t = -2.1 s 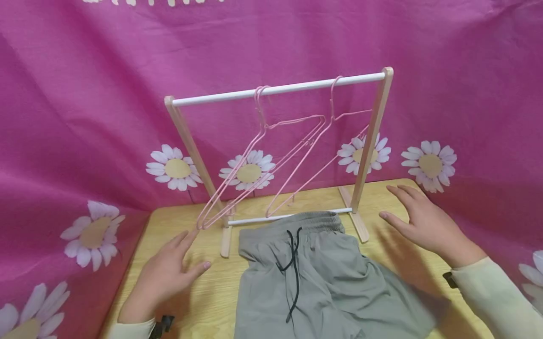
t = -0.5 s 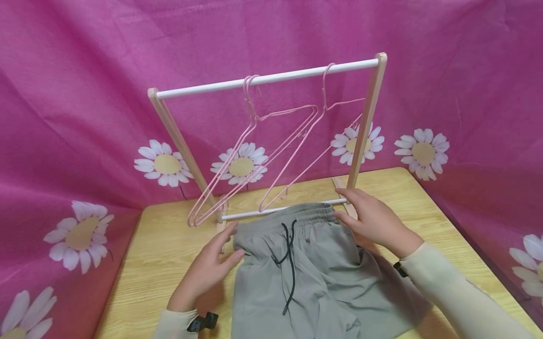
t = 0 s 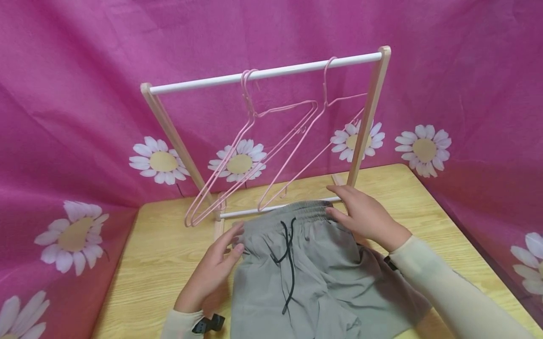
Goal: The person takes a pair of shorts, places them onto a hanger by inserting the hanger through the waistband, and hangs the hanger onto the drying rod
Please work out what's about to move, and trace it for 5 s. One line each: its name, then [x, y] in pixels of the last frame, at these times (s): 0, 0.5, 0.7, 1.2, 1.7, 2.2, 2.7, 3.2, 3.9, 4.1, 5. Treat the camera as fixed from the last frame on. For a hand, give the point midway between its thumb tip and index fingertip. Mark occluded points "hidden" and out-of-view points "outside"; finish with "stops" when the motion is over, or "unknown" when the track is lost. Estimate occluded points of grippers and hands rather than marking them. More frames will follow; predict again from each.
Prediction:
left hand: [248, 229] [250, 231] [252, 232] [254, 237] [257, 240] [258, 241] unknown
right hand: [328, 197] [326, 196] [324, 197] [321, 199] [321, 201] [320, 203] [321, 207] [323, 206] [328, 203] [329, 203] [336, 204]

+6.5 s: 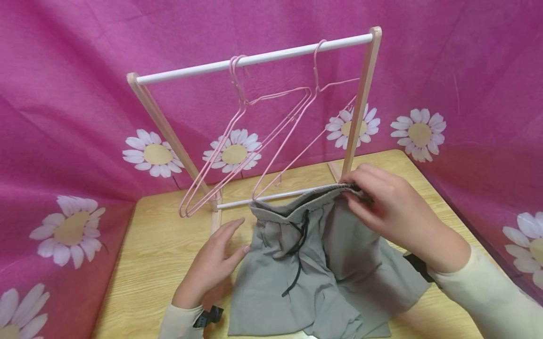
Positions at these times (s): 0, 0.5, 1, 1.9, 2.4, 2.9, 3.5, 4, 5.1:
gray drawstring shorts: [320, 261] [323, 262] [325, 264] [335, 268] [338, 271] [340, 272] [338, 267] [337, 265] [328, 254]
left hand: [252, 229] [252, 229] [250, 227] [260, 233] [266, 241] [273, 253] [262, 250] [254, 244] [237, 228]
right hand: [344, 192] [347, 191] [351, 191] [361, 189] [366, 189] [371, 189] [375, 184] [379, 180] [384, 164]

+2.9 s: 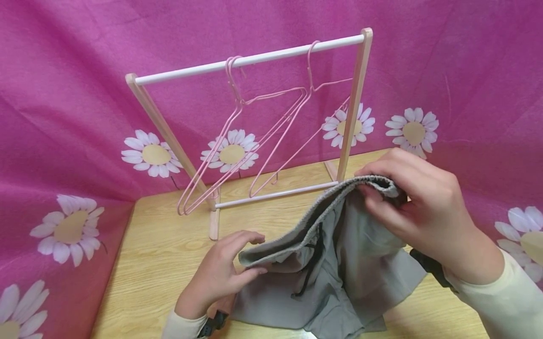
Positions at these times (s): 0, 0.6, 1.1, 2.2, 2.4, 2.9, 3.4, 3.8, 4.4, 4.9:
gray drawstring shorts: [332, 263] [332, 261] [331, 258] [322, 248] [322, 246] [319, 244] [314, 241] stops
left hand: [269, 250] [259, 247] [251, 241] [234, 225] [230, 223] [222, 214] [213, 205] [209, 202] [207, 198] [215, 202]
right hand: [361, 183] [366, 178] [369, 174] [375, 160] [377, 158] [378, 154] [379, 149] [377, 150] [381, 158] [389, 167]

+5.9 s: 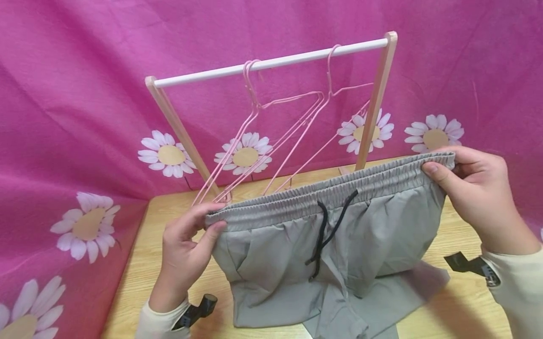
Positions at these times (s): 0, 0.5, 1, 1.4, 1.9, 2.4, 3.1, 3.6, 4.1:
gray drawstring shorts: [333, 250] [335, 250] [344, 255] [350, 257] [355, 258] [361, 259] [368, 260] stops
left hand: [231, 212] [233, 218] [245, 229] [250, 235] [260, 240] [273, 243] [289, 247] [296, 250] [300, 252]
right hand: [421, 165] [415, 168] [422, 170] [425, 167] [430, 165] [435, 164] [439, 167] stops

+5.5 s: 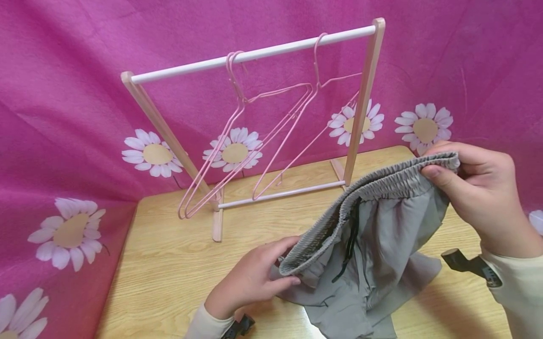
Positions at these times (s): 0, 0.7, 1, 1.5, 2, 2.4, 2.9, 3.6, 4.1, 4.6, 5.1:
left hand: [304, 254] [301, 241] [308, 244] [334, 241] [344, 236] [342, 236] [343, 244] [352, 264] [358, 271] [356, 269] [339, 242]
right hand: [420, 166] [416, 163] [415, 164] [412, 167] [407, 167] [407, 165] [410, 164] [410, 164] stops

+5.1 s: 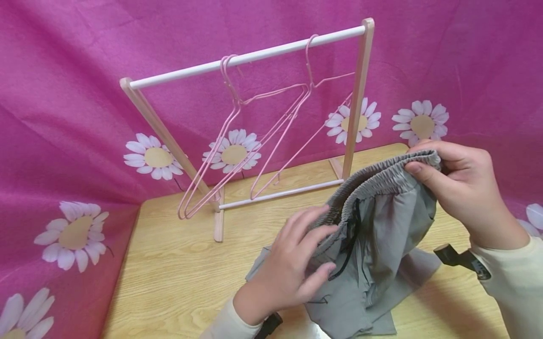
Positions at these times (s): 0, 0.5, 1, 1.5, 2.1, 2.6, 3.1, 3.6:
pink wire hanger: [307, 116] [307, 116] [307, 116] [308, 115] [304, 110] [298, 109] [282, 125] [266, 140]
left hand: [333, 238] [274, 167] [276, 171] [275, 173] [272, 170] [264, 176] [244, 199] [222, 214]

